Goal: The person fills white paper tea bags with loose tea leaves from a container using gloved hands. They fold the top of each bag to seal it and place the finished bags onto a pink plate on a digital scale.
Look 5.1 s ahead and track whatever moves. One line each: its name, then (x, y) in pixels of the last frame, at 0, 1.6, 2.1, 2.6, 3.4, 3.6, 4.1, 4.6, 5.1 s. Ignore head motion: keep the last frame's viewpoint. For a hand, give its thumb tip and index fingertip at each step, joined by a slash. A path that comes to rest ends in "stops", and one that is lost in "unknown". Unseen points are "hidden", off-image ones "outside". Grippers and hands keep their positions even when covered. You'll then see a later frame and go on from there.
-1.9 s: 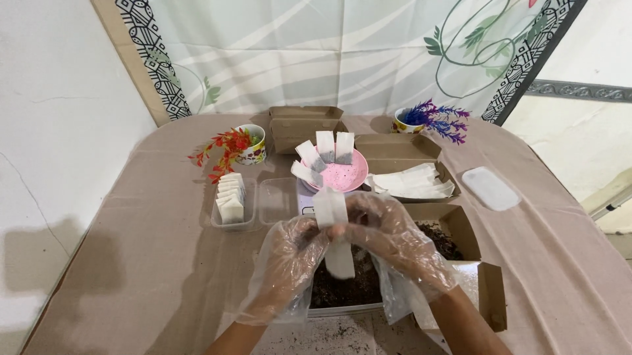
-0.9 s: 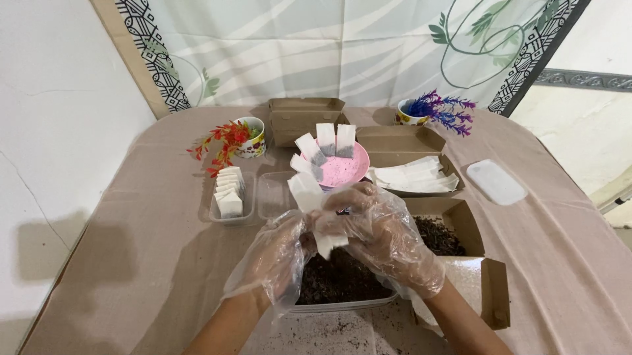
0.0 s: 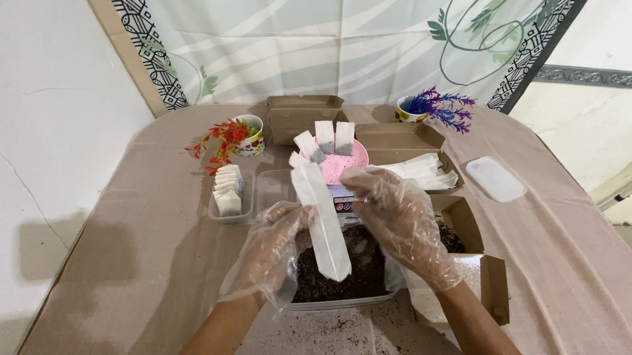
white paper tea bag: (322, 221) (322, 214) (334, 229) (334, 234) (339, 223) (339, 215) (334, 220) (335, 213) (332, 214)
left hand: (306, 211)/(309, 221) (293, 215)/(313, 213) (323, 217)/(328, 233) (334, 224)/(338, 229) (331, 233)/(331, 227) (319, 226)/(319, 218) (331, 227)/(330, 212) stops
right hand: (356, 201)/(345, 183) (332, 217)/(333, 219) (339, 208)/(333, 203) (342, 213)/(335, 208) (350, 205)/(352, 206) (358, 198)/(357, 199) (341, 218)/(335, 220) (337, 217)/(336, 219) (333, 219)/(328, 218)

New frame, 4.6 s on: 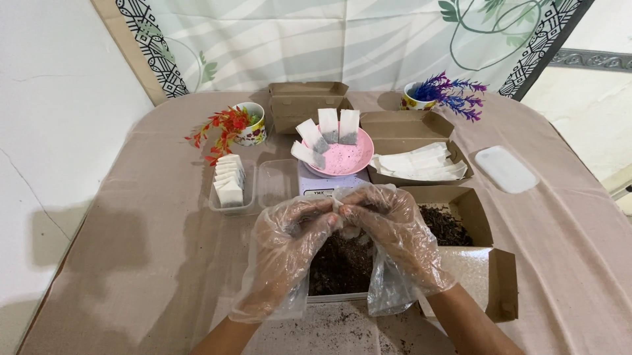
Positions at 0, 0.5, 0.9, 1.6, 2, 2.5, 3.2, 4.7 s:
left hand: (337, 217)/(337, 204) (337, 218)/(333, 206) (336, 218)/(334, 203) (327, 213)/(332, 197) (331, 214)/(333, 202) (329, 213)/(330, 202) (322, 211)/(331, 200) (328, 216)/(332, 204)
right hand: (340, 209)/(339, 211) (336, 211)/(331, 210) (335, 212)/(330, 209) (336, 206)/(333, 207) (337, 208)/(333, 209) (334, 211)/(331, 208) (329, 217)/(332, 211) (332, 210)/(333, 206)

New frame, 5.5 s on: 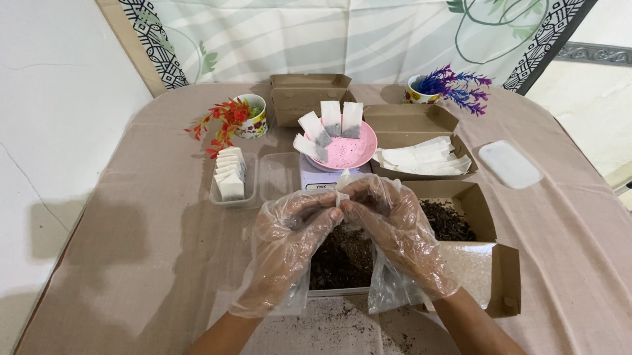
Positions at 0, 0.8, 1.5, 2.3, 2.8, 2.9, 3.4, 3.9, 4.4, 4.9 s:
white paper tea bag: (342, 191) (340, 191) (340, 191) (337, 188) (330, 191) (331, 191) (333, 196) (339, 210) (331, 199) (341, 199)
left hand: (340, 214)/(338, 196) (332, 209)/(335, 195) (336, 213)/(331, 195) (334, 213)/(332, 200) (334, 211)/(330, 198) (334, 211)/(331, 201) (325, 207)/(325, 199) (345, 223)/(340, 186) (326, 213)/(340, 203) (339, 207)/(345, 203)
right hand: (342, 202)/(341, 199) (339, 203)/(335, 203) (338, 203)/(335, 204) (340, 211)/(338, 201) (332, 211)/(330, 196) (335, 209)/(333, 198) (348, 205)/(352, 203) (367, 202)/(368, 198) (368, 201)/(368, 195) (365, 203)/(352, 197)

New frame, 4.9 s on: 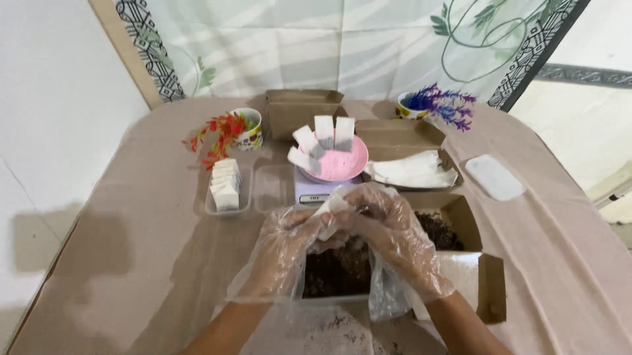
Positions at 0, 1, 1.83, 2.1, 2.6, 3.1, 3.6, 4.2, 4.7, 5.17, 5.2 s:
white paper tea bag: (333, 208) (337, 202) (332, 203) (320, 197) (306, 191) stops
left hand: (331, 215)/(337, 212) (341, 207)/(336, 210) (322, 204)/(329, 209) (311, 203)/(317, 205) (291, 197)/(296, 198) (290, 196)/(294, 200) (284, 196)/(289, 198) (287, 198)/(290, 197) (271, 193)/(286, 197) (284, 197)/(290, 198) (284, 196)/(290, 197)
right hand: (356, 212)/(344, 206) (342, 217)/(344, 207) (336, 206)/(339, 193) (346, 192)/(343, 180) (364, 237)/(362, 230) (366, 248)/(365, 250) (358, 240)/(353, 240) (345, 231)/(344, 238) (354, 231)/(342, 226) (342, 232)/(337, 227) (346, 231)/(340, 226)

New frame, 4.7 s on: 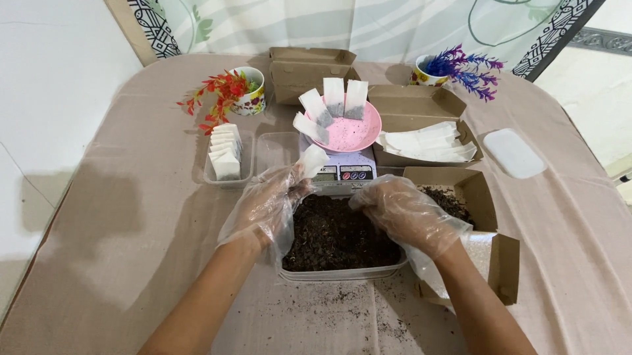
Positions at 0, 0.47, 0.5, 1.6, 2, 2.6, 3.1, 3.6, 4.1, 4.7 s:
left hand: (276, 167)/(293, 171) (290, 171)/(296, 172) (290, 170)/(296, 172) (293, 168)/(296, 172) (286, 169)/(292, 172) (290, 173)/(294, 173) (287, 174)/(293, 173) (295, 171)/(300, 171) (291, 178)/(300, 177) (290, 175)/(300, 175)
right hand: (364, 210)/(351, 204) (351, 211)/(346, 205) (355, 209)/(349, 204) (350, 225)/(346, 212) (347, 216)/(353, 216) (357, 213)/(349, 213) (351, 210)/(346, 209) (437, 195)/(428, 198) (366, 218)/(362, 223) (367, 216)/(367, 219)

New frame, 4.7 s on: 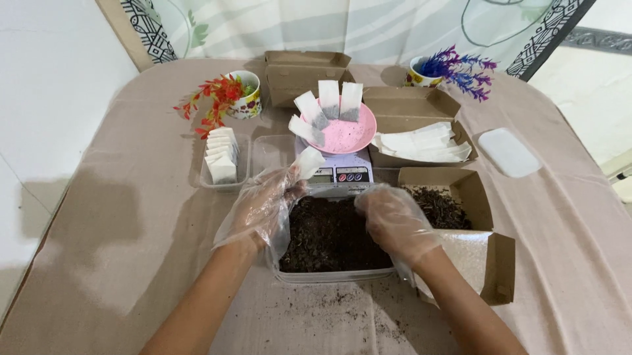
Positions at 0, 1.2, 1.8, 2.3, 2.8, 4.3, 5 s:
white paper tea bag: (308, 164) (309, 162) (309, 163) (307, 164) (308, 162) (309, 164) (347, 200)
left hand: (286, 175)/(297, 175) (287, 172)/(294, 170) (289, 170)/(294, 173) (292, 170)/(294, 172) (292, 168)/(294, 172) (290, 172)/(296, 172) (328, 199)/(330, 207)
right hand: (364, 216)/(364, 218) (370, 216)/(360, 212) (333, 220)/(327, 220) (360, 220)/(358, 220) (344, 223)/(345, 216) (352, 221)/(351, 221) (369, 192)/(362, 189)

